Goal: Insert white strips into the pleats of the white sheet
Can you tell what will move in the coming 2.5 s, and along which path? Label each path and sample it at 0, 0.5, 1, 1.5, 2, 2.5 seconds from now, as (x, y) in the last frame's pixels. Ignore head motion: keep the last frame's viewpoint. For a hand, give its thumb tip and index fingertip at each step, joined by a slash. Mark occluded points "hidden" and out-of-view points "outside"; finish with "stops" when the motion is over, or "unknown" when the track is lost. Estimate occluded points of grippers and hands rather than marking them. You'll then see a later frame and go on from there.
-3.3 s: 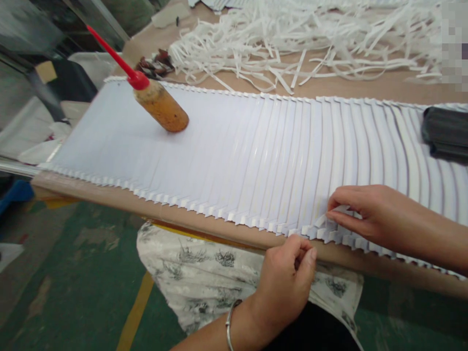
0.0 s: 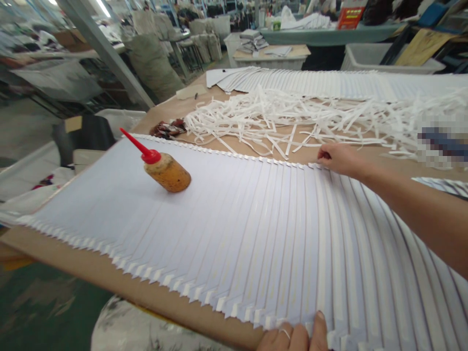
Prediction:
white strip: (322, 239) (326, 255) (326, 255) (326, 255) (326, 255) hidden
white strip: hidden (309, 137) (313, 190) (322, 315) (312, 294) (317, 261)
right hand: (320, 162)/(317, 163) (305, 141)/(304, 143) unknown

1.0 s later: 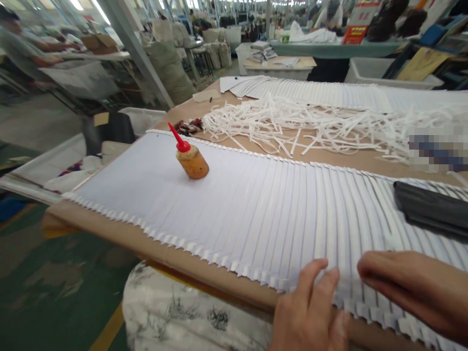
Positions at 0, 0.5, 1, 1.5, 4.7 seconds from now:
white strip: (313, 182) (315, 272) (308, 257) (312, 234) (313, 222)
left hand: (335, 311)/(337, 291) (314, 326)/outside (299, 308)/(308, 290) (295, 301)/(305, 278) (343, 327)/(336, 294)

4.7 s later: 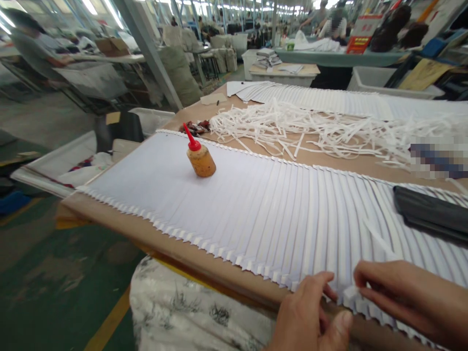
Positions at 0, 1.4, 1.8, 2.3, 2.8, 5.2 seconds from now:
white strip: (362, 278) (305, 268) (295, 258) (302, 222) (299, 199) (301, 216)
left hand: (342, 319)/(336, 289) (302, 309)/(302, 330) (290, 299)/(298, 291) (287, 294)/(295, 271) (282, 290)/(294, 270) unknown
right hand: (353, 305)/(364, 318) (309, 277)/(314, 283) (301, 259)/(306, 264) (308, 224)/(312, 227) (307, 197)/(308, 198) (311, 154)/(313, 158)

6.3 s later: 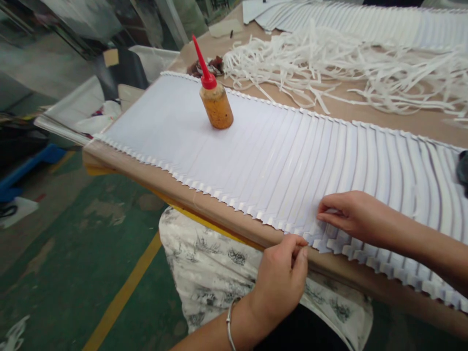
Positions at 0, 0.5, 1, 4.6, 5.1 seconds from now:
white strip: (323, 214) (318, 205) (338, 157) (350, 185) (350, 185)
white strip: hidden hidden hidden (341, 96) (424, 260)
left hand: (304, 251)/(310, 249) (301, 242)/(310, 227) (297, 240)/(309, 227) unknown
right hand: (319, 219)/(324, 223) (316, 208)/(320, 213) (338, 155)/(340, 158) (359, 108)/(358, 115) unknown

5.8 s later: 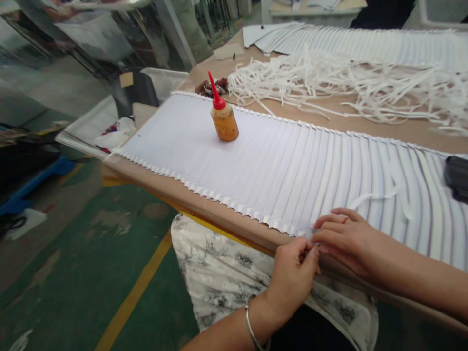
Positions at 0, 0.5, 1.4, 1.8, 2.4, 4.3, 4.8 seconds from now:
white strip: (358, 202) (311, 210) (308, 196) (316, 163) (314, 166) (330, 169) (330, 169)
white strip: hidden hidden hidden hidden hidden (325, 107) (362, 195)
left hand: (320, 248)/(318, 266) (302, 249)/(305, 261) (296, 240)/(303, 225) (292, 241)/(303, 224) (288, 235)/(302, 223) unknown
right hand: (325, 239)/(321, 245) (313, 214)/(319, 218) (314, 199)/(319, 203) (324, 164)/(325, 166) (327, 141)/(330, 141) (334, 111)/(343, 116) (337, 229)/(333, 240)

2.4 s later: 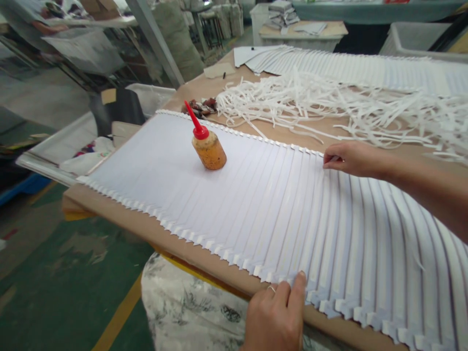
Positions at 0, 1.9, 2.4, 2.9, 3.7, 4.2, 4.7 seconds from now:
white strip: (315, 214) (335, 220) (335, 220) hidden hidden hidden hidden
white strip: hidden (320, 134) (364, 237) (330, 282) (309, 243) (308, 240) (313, 203)
right hand: (324, 167)/(327, 167) (330, 135)/(339, 141) (348, 293)/(342, 300) (320, 308)/(316, 310) (306, 250)/(314, 255) (306, 244)/(311, 249) (312, 194)/(316, 196)

